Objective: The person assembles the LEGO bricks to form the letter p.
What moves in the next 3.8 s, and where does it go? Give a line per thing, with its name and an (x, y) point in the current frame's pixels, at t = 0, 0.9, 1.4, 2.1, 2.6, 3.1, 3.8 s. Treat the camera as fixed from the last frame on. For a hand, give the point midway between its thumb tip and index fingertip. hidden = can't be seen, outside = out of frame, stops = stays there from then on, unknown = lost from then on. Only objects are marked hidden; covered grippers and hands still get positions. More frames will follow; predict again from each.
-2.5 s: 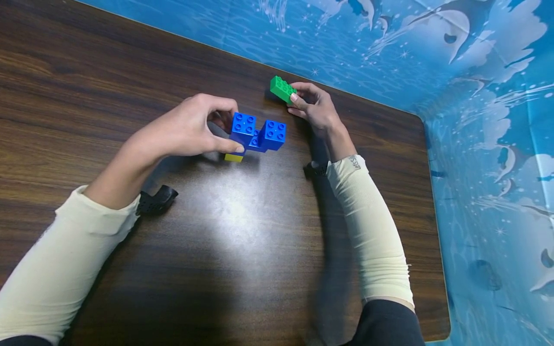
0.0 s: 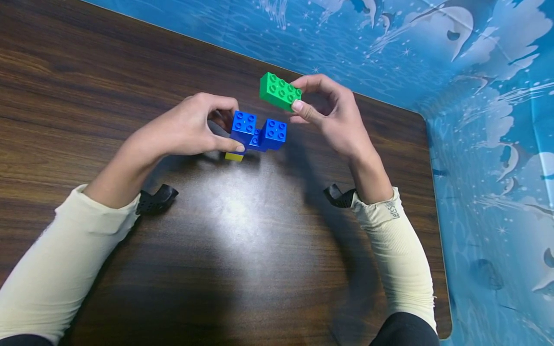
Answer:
green 2x4 LEGO brick: (280, 91) (259, 114) (256, 118) (257, 120) (256, 120) (256, 120) (263, 110)
left hand: (234, 140) (239, 136) (239, 137) (238, 138) (239, 139) (239, 139) (242, 129)
right hand: (286, 96) (266, 116) (262, 119) (262, 124) (260, 125) (260, 124) (267, 112)

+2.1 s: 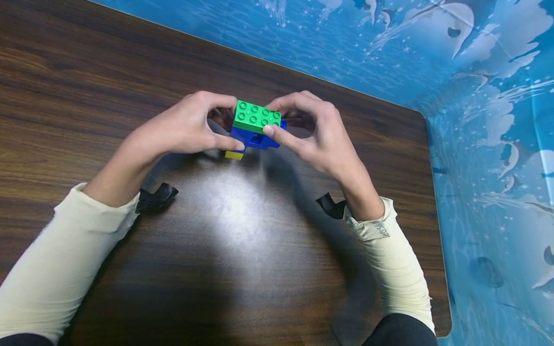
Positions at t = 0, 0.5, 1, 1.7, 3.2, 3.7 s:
green 2x4 LEGO brick: (257, 117) (256, 118) (256, 117) (263, 108) (266, 98) (265, 104)
left hand: (238, 136) (239, 137) (239, 137) (242, 127) (249, 111) (246, 126)
right hand: (261, 121) (260, 122) (260, 122) (267, 109) (271, 102) (270, 108)

